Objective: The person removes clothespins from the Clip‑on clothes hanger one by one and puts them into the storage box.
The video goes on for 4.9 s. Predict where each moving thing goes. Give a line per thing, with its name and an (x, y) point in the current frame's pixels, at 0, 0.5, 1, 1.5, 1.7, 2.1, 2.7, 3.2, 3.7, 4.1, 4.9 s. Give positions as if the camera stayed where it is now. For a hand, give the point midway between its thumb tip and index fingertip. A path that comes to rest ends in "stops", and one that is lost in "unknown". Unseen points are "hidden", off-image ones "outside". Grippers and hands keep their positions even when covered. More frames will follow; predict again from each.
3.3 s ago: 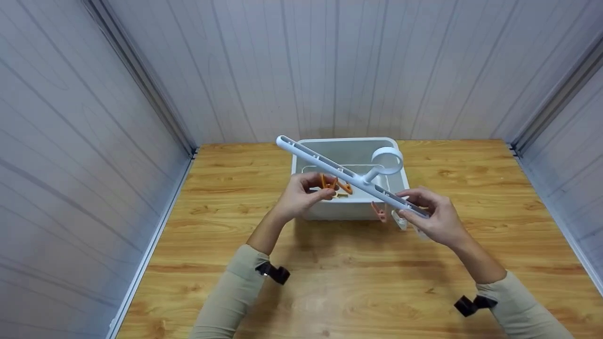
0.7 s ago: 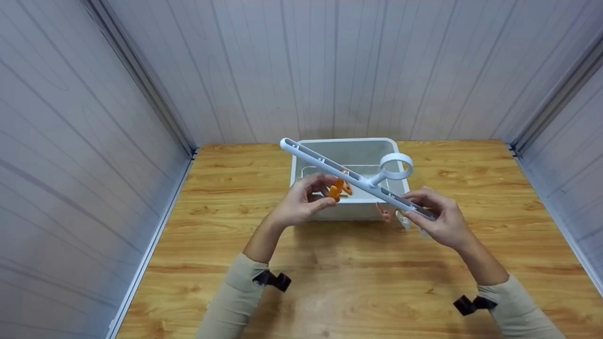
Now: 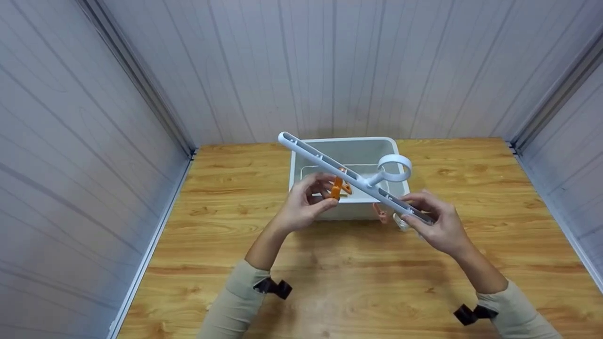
pale blue clip-on clothes hanger: (364, 186) (360, 187) (358, 186) (354, 188) (357, 187) (357, 187) (358, 187) (359, 188) (370, 179) (375, 177) (386, 179)
orange clothespin: (336, 190) (335, 190) (333, 189) (332, 190) (333, 190) (333, 190) (331, 190) (331, 191) (328, 185) (320, 178) (318, 165)
white clothespin: (418, 235) (415, 238) (413, 240) (416, 247) (418, 246) (418, 245) (418, 243) (420, 243) (425, 238) (429, 238) (439, 240)
left hand: (333, 189) (331, 189) (331, 187) (329, 186) (330, 188) (330, 188) (328, 189) (329, 190) (325, 188) (317, 181) (316, 167)
right hand: (399, 207) (394, 209) (391, 209) (390, 211) (392, 211) (393, 211) (394, 210) (395, 210) (404, 203) (409, 203) (418, 204)

